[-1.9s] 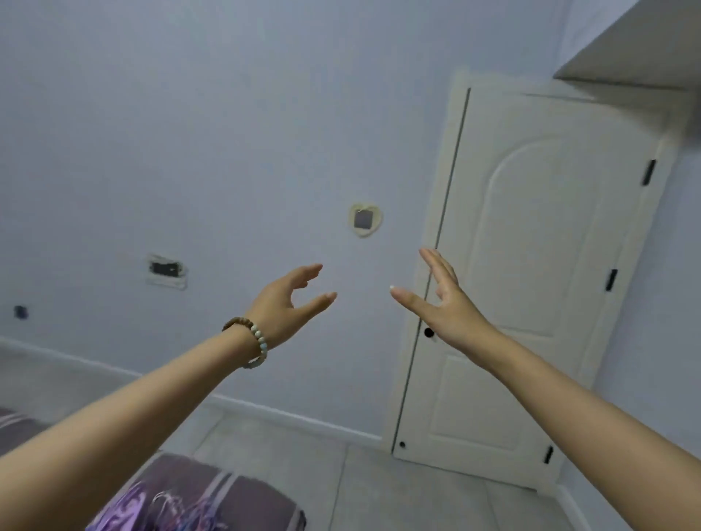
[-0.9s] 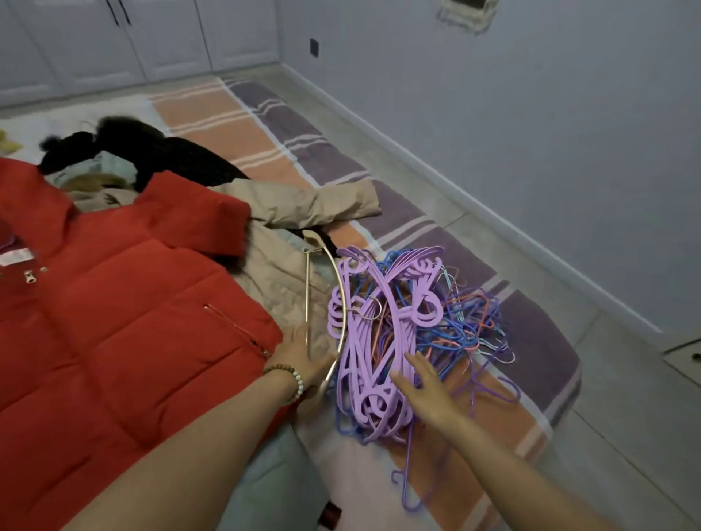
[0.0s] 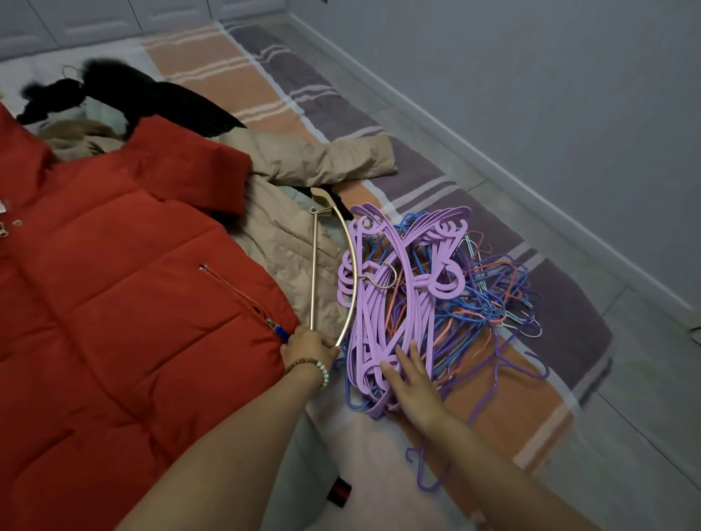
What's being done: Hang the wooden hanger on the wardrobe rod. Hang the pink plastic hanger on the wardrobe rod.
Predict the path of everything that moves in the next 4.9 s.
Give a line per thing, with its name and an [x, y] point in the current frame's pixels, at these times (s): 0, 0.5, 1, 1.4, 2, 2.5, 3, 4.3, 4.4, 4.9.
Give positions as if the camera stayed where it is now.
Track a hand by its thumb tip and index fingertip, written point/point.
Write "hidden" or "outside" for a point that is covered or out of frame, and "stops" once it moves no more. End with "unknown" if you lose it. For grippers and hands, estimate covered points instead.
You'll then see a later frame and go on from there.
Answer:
gold wooden-look hanger: [354, 276] [330, 264] outside hidden hidden hidden hidden hidden hidden hidden
left hand: [338, 343]/[336, 347] [307, 312]/[307, 312] outside unknown
right hand: [380, 364]/[392, 341] [374, 349]/[381, 335] outside unknown

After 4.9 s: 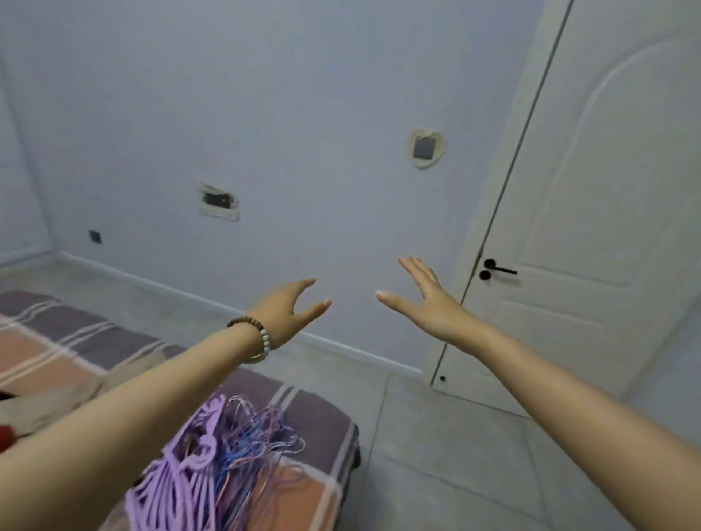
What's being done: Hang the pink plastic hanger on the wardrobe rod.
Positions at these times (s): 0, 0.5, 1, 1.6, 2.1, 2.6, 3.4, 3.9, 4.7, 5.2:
pink plastic hanger: [181, 471] [181, 471] [159, 486] [159, 452] [301, 366] outside hidden hidden hidden hidden
left hand: [329, 301]/[316, 276] [125, 483]/[110, 479] outside outside/[109, 529] [200, 370]/[218, 389] [538, 254]/[527, 290] unknown
right hand: [377, 290]/[396, 252] [179, 476]/[202, 436] outside/[166, 527] [130, 529]/[130, 520] [214, 387]/[215, 389] [554, 249]/[535, 260] unknown

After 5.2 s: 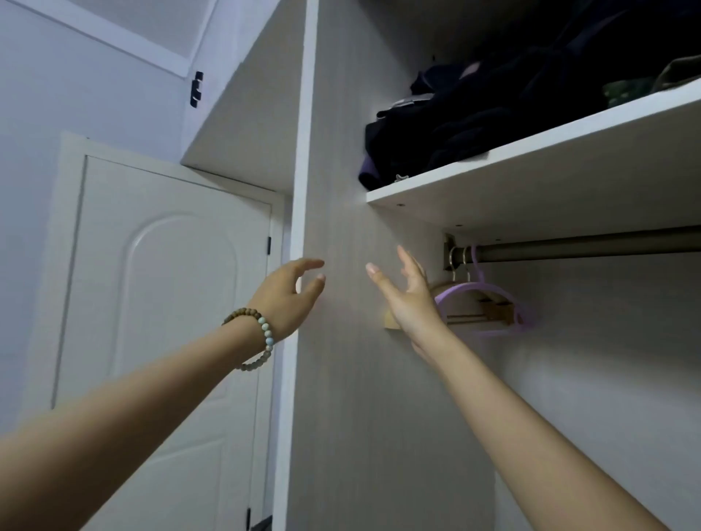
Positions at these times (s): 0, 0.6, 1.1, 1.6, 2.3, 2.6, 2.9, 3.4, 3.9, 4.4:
pink plastic hanger: hidden hidden hidden hidden hidden hidden hidden outside [173, 395] [461, 285]
left hand: [321, 272]/[324, 257] outside unknown
right hand: [369, 263]/[397, 241] outside unknown

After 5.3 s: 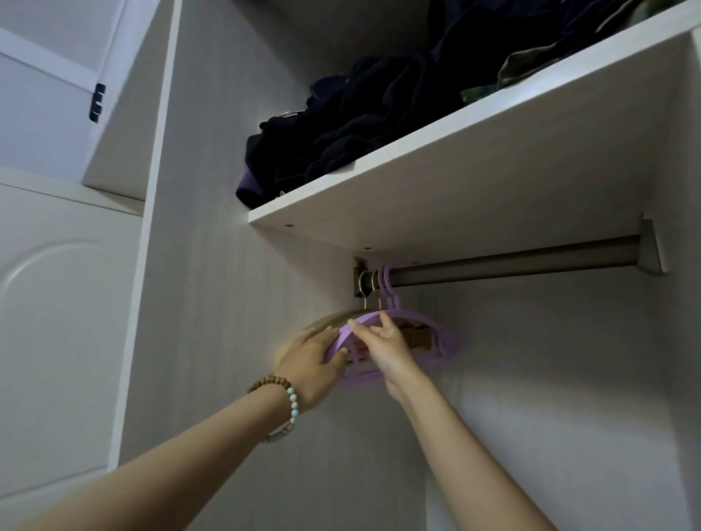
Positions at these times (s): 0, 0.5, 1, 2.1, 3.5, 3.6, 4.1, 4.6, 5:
pink plastic hanger: hidden hidden hidden hidden hidden hidden hidden outside [348, 337]
left hand: [349, 342]/[341, 326] [285, 332]/[286, 307] outside unknown
right hand: [346, 324]/[380, 312] [314, 327]/[345, 300] outside unknown

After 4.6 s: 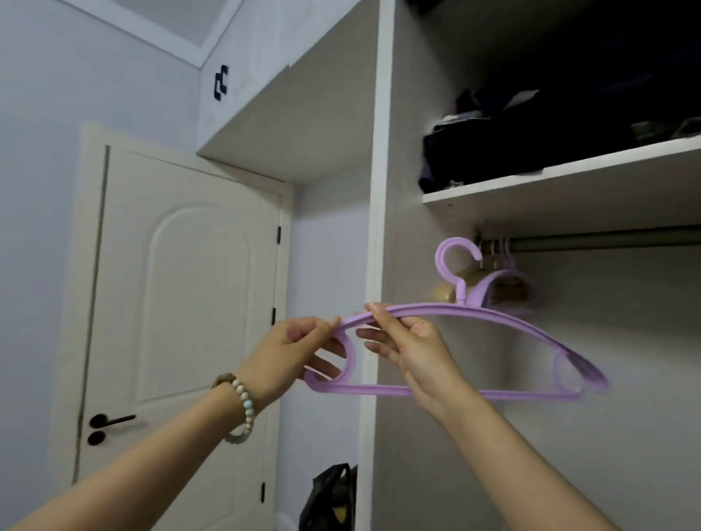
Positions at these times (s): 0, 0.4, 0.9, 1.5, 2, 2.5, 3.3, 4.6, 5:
pink plastic hanger: [458, 311] [582, 277] [587, 260] [561, 270] [566, 272] hidden hidden hidden hidden
left hand: [337, 318]/[348, 343] [500, 292]/[503, 309] [531, 288]/[525, 279] [504, 293]/[495, 281] [455, 275]/[448, 261] [165, 322]/[160, 302] unknown
right hand: [371, 308]/[361, 309] [505, 284]/[547, 271] [524, 265]/[552, 257] [499, 280]/[517, 273] [478, 260]/[492, 244] [221, 330]/[251, 287] unknown

